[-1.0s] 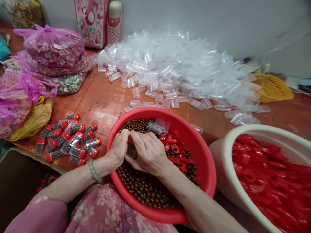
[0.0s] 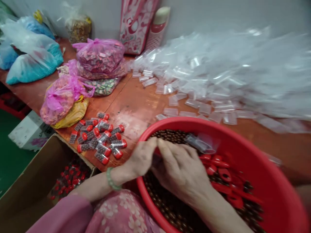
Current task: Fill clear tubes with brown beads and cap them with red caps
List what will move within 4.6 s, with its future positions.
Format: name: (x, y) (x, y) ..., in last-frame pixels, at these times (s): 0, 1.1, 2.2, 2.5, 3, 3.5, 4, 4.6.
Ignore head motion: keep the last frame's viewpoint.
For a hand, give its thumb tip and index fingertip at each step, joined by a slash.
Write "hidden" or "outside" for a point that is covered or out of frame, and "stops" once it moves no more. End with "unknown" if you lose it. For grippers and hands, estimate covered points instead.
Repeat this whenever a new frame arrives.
clear plastic tube: hidden (198, 137) (194, 150) (193, 154) (191, 147) (186, 142) (188, 144) (196, 151)
red flip cap: hidden hidden hidden (224, 159) (229, 158) (212, 158) (209, 162) (243, 160)
left hand: (155, 145)/(162, 152) (190, 135)/(189, 136) (179, 163)/(186, 158) (197, 161)/(201, 160) (203, 159)/(199, 148) (203, 155)/(195, 147) (200, 155)/(198, 149) (205, 164)/(203, 162)
right hand: (152, 160)/(158, 140) (204, 135)/(204, 130) (206, 159)/(202, 157) (232, 154)/(224, 152) (254, 160)/(246, 153) (221, 165)/(218, 158) (205, 163)/(202, 157) (243, 162)/(250, 162)

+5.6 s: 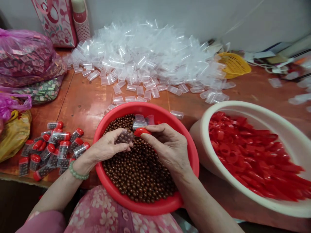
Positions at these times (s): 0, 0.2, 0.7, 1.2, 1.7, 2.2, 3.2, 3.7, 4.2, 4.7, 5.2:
clear plastic tube: (125, 137) (125, 138) (124, 136) (124, 134) (123, 136) (121, 137) (119, 144) (106, 162) (36, 151) (30, 166) (30, 166)
red flip cap: (141, 132) (139, 130) (141, 129) (145, 132) (130, 128) (126, 126) (120, 133) (105, 153) (38, 145) (30, 158) (30, 158)
clear plastic tube: (139, 125) (139, 125) (139, 125) (139, 125) (139, 125) (139, 125) (139, 125) (139, 125) (137, 128) (126, 137) (125, 140)
left hand: (135, 147)/(134, 142) (134, 145)/(133, 140) (130, 143)/(132, 138) (130, 141)/(132, 136) (130, 143)/(131, 138) (120, 129)/(125, 137) (118, 125)/(125, 131) (104, 143)/(114, 142) (58, 144)/(68, 139) (110, 146)/(115, 136) (107, 146)/(113, 133)
right hand: (142, 134)/(145, 130) (138, 132)/(141, 128) (139, 131)/(142, 129) (142, 133)/(145, 130) (128, 130)/(131, 127) (124, 129)/(125, 125) (115, 146)/(113, 127) (111, 162)/(102, 144) (141, 121)/(133, 122) (123, 124)/(123, 127) (123, 145)/(116, 146)

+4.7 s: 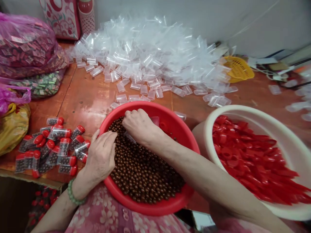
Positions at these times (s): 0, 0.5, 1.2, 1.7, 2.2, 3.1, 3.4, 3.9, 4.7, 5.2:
clear plastic tube: (130, 137) (131, 140) (131, 146) (128, 143) (129, 144) (131, 145) (124, 141) (122, 138) (129, 145) (130, 146)
red flip cap: hidden hidden hidden hidden (154, 127) (148, 134) (138, 137) (135, 139) (139, 136) (142, 140)
left hand: (114, 145)/(120, 135) (111, 145)/(118, 132) (124, 150)/(130, 138) (130, 147)/(132, 141) (136, 149)/(136, 143) (147, 149)/(136, 143) (138, 143)/(132, 140) (134, 146)/(130, 137) (143, 153)/(139, 148) (141, 153)/(138, 148)
right hand: (128, 123)/(127, 126) (126, 144)/(118, 145) (125, 156)/(124, 151) (160, 135)/(151, 136) (153, 127)/(148, 127) (161, 120)/(153, 115) (142, 134)/(139, 127) (136, 144)/(131, 133) (142, 138)/(134, 127) (149, 143)/(136, 135)

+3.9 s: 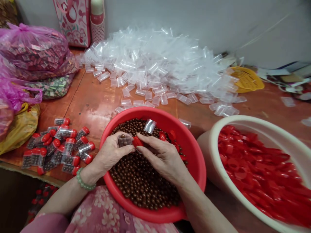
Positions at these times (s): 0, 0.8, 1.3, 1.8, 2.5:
clear plastic tube: (125, 140) (132, 147) (133, 148) (132, 146) (130, 148)
red flip cap: (138, 142) (142, 140) (145, 143) (143, 144) (134, 140)
left hand: (137, 148)/(133, 140) (146, 155)/(142, 151) (144, 156)/(141, 151) stops
right hand: (139, 147)/(134, 136) (145, 142)/(138, 131) (152, 147)/(139, 138) (150, 147)/(136, 139) (138, 143)/(131, 133)

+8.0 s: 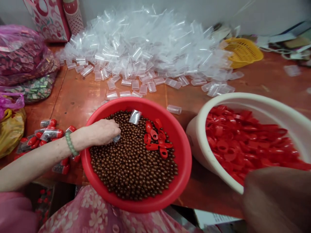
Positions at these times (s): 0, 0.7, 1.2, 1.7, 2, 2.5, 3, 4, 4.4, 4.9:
clear plastic tube: (117, 138) (119, 138) (122, 139) (118, 139) (117, 140) (108, 132) (104, 134) (107, 133) (104, 132) (99, 133)
left hand: (113, 136)/(114, 138) (115, 157)/(124, 159) (125, 152)/(131, 138) (120, 152)/(128, 138) (118, 150)/(128, 135) (111, 140)/(119, 128) (111, 141)/(115, 133) (113, 141)/(116, 133) (112, 142)/(114, 128) (105, 144)/(109, 128)

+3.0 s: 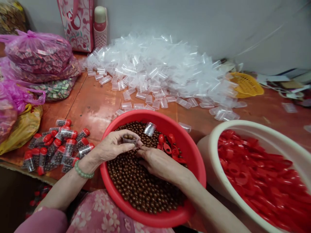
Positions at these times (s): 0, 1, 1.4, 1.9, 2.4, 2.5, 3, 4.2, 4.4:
clear plastic tube: (130, 140) (131, 139) (128, 138) (126, 138) (125, 139) (126, 139) (126, 135) (129, 137) (129, 137)
clear plastic tube: (150, 129) (150, 129) (149, 129) (150, 131) (154, 129) (157, 133) (140, 134) (143, 135) (143, 134)
left hand: (139, 147)/(141, 141) (138, 149)/(140, 141) (136, 149)/(138, 136) (134, 150)/(135, 135) (127, 152)/(134, 135) (129, 152)/(135, 136) (135, 144)/(137, 136) (138, 148)/(139, 136) (136, 151)/(138, 134)
right hand: (143, 160)/(138, 162) (147, 134)/(138, 132) (153, 131)/(149, 127) (149, 134)/(146, 127) (149, 136)/(148, 125) (155, 137)/(150, 126) (146, 137)/(143, 125) (162, 134)/(158, 127) (160, 130)/(154, 124)

